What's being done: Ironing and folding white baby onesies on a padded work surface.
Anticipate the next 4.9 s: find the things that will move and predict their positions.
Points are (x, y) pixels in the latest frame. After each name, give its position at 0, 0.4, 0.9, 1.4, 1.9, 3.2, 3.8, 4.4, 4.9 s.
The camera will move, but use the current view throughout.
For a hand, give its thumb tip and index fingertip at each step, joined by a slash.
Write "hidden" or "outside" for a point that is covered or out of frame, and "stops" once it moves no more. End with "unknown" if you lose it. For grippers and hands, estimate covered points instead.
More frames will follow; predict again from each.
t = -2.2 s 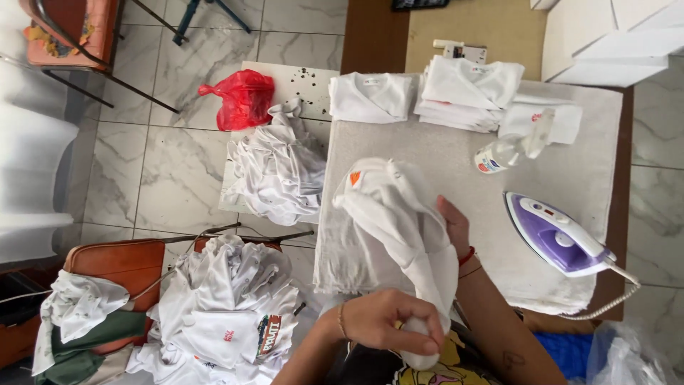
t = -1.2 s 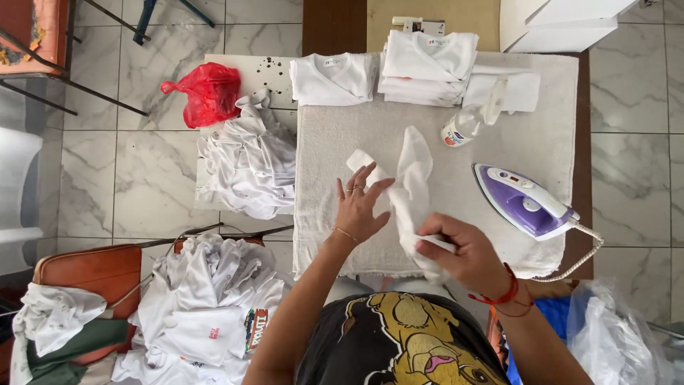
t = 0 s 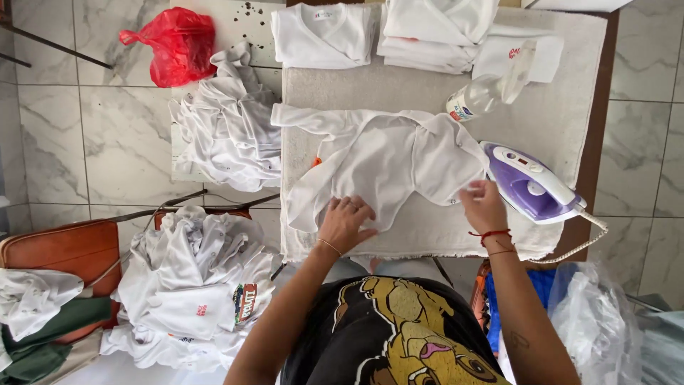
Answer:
white baby onesie with teddy bear print: (383, 166) (383, 167) (388, 171) (399, 174) (398, 157) (374, 153) (370, 158) (374, 153) (375, 150)
purple and white iron: (531, 184) (531, 184) (531, 184) (448, 231) (381, 219) (394, 187) (398, 183) (373, 217) (374, 202)
left hand: (379, 229)/(371, 217) (387, 235)/(383, 232) (398, 167)/(396, 168) (420, 124)/(415, 131) (423, 122)/(417, 127) (365, 124)/(358, 113) (361, 231)/(365, 225) (334, 190)/(320, 177) (319, 165)/(306, 166)
right hand: (459, 193)/(473, 187) (469, 197)/(480, 188) (521, 178)/(556, 164) (451, 222)/(468, 197) (382, 203)/(399, 185) (394, 164)/(409, 149) (394, 171)/(404, 149) (366, 207)/(375, 183) (363, 191)/(369, 165)

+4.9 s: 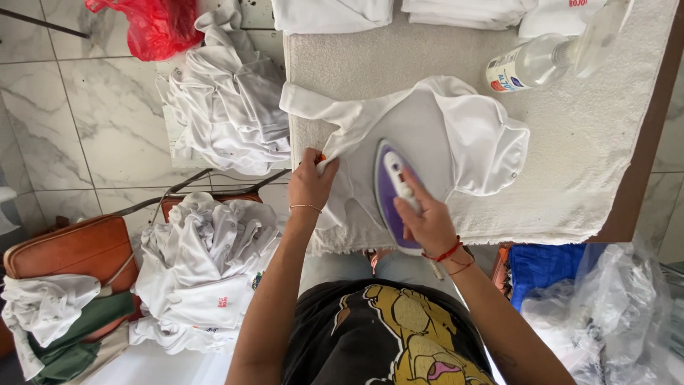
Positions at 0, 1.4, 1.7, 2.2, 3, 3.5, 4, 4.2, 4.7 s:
white baby onesie with teddy bear print: (406, 144) (420, 138) (417, 134) (404, 143) (411, 156) stops
purple and white iron: (401, 196) (393, 152) (388, 167) (438, 137) (424, 211) (431, 232) (463, 240) (498, 243) (606, 193)
left hand: (339, 162)/(323, 163) (365, 83)/(353, 90) (359, 79)/(353, 83) (371, 122)/(363, 116) (417, 252)/(417, 253) (366, 261)/(372, 261) (383, 252)/(386, 253) (411, 233)/(413, 235) (541, 156)/(535, 122)
right hand: (396, 200)/(401, 167) (387, 150)/(393, 122) (379, 167)/(380, 136) (441, 136)/(445, 105) (421, 228)/(402, 203) (430, 258)/(403, 238) (462, 266)/(435, 247) (500, 268)/(481, 242) (621, 190)/(636, 164)

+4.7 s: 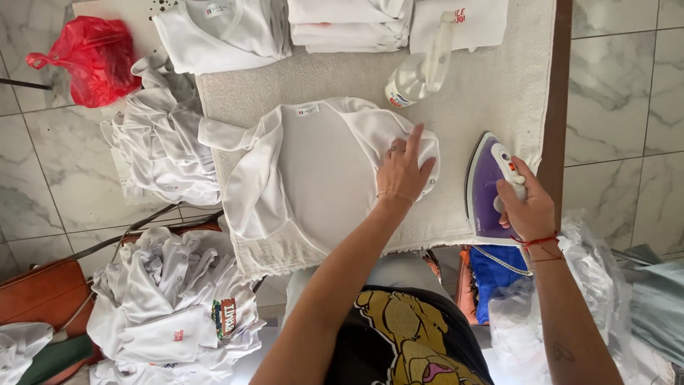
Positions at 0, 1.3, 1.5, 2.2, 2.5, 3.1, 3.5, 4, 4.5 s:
white baby onesie with teddy bear print: (326, 171) (315, 175) (317, 173) (309, 174) stops
purple and white iron: (496, 187) (475, 181) (475, 181) (475, 181) (475, 181) (316, 171) (308, 193) (287, 175) (319, 149)
left hand: (430, 159)/(418, 129) (291, 201)/(287, 179) (293, 201)/(279, 177) (277, 199)/(273, 173) (278, 202)/(274, 182) (272, 201)/(268, 180) (266, 204)/(264, 180) (242, 201)/(246, 184) (242, 206)/(247, 193)
right hand: (502, 184)/(512, 158) (333, 154)/(356, 151) (365, 138)/(374, 139) (372, 210)/(374, 203) (480, 186)/(515, 172) (306, 168)/(323, 143) (297, 189)/(314, 163) (279, 170)/(303, 148) (306, 143)/(320, 117)

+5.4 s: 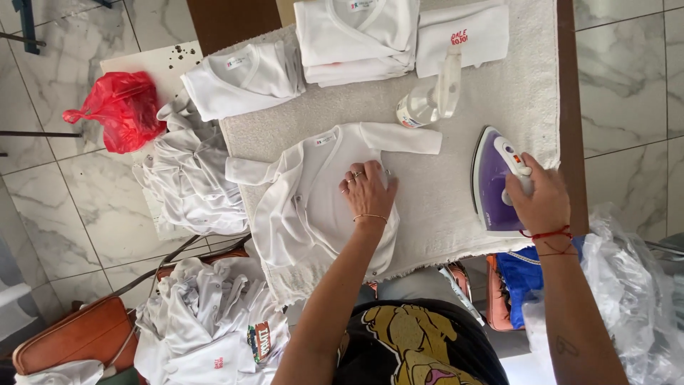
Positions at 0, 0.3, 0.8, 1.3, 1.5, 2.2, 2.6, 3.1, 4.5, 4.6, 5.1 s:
white baby onesie with teddy bear print: (331, 198) (331, 198) (319, 215) (319, 211) (319, 213) (324, 207) (324, 207) (320, 209) (334, 209) stops
purple and white iron: (502, 180) (510, 180) (510, 180) (510, 180) (510, 180) (510, 180) (422, 202) (393, 189) (501, 194) stops
left hand: (392, 180)/(376, 172) (384, 188)/(377, 154) (352, 219)/(373, 179) (370, 203)/(373, 167) (373, 204)/(373, 166) (439, 256)/(460, 223) (381, 254)/(385, 247) (352, 232)/(355, 228) (289, 224)/(284, 221) (284, 224)/(277, 221) (254, 239)/(235, 233)
right hand: (512, 178)/(521, 157) (433, 154)/(451, 148) (436, 190)/(440, 189) (435, 196)/(440, 189) (432, 205)/(436, 181) (518, 188)/(562, 161) (411, 211)/(404, 188) (379, 177)/(396, 155) (313, 211)/(305, 206) (307, 212)/(304, 205) (293, 198)/(298, 197)

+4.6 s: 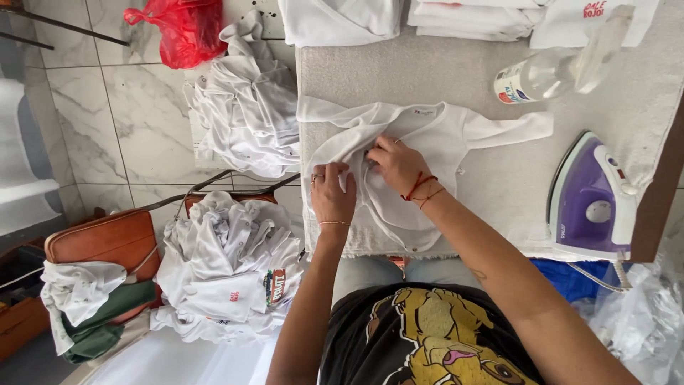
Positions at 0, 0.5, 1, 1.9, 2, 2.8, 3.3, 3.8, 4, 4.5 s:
white baby onesie with teddy bear print: (395, 173) (390, 173) (390, 172) (406, 170) (408, 172) (409, 170) (412, 176) (479, 158) (490, 149) (408, 162)
left hand: (349, 175)/(344, 170) (314, 183)/(297, 173) (306, 183)/(299, 185) (362, 129)/(386, 114) (384, 114)/(406, 106) (379, 223)/(383, 205) (392, 144)/(418, 129) (416, 100)/(399, 95) (434, 154)/(415, 161) (386, 221)/(394, 228)
right hand: (375, 168)/(374, 160) (362, 151)/(368, 150) (362, 140)/(368, 138) (419, 181)/(433, 157) (433, 176)/(438, 167) (459, 166)/(461, 151) (440, 170)/(452, 156) (639, 168)/(618, 160) (676, 228)/(655, 216) (630, 215)/(654, 212)

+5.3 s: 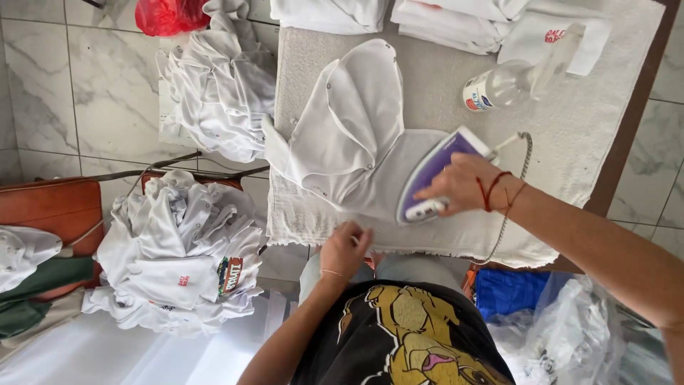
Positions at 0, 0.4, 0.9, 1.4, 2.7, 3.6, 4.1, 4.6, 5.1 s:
white baby onesie with teddy bear print: (358, 144) (356, 148) (359, 148) (367, 149) (372, 149) (370, 152) (374, 159) (353, 271) (372, 237)
purple and white iron: (444, 176) (431, 188) (415, 181) (468, 200) (462, 190) (443, 171) (536, 206) (539, 215) (539, 215)
left hand: (374, 234)/(363, 240) (336, 196)/(325, 204) (332, 205)/(326, 213) (336, 204)/(329, 210) (423, 243)/(426, 244) (348, 207)/(336, 209) (346, 207)/(340, 201) (300, 272)/(301, 260) (306, 187)/(281, 169)
right hand: (435, 212)/(419, 198) (423, 226)/(404, 204) (398, 204)/(388, 179) (454, 223)/(443, 198) (451, 225)/(432, 204) (424, 186)/(423, 158) (514, 191)/(568, 158) (397, 251)/(410, 237) (434, 222)/(447, 212)

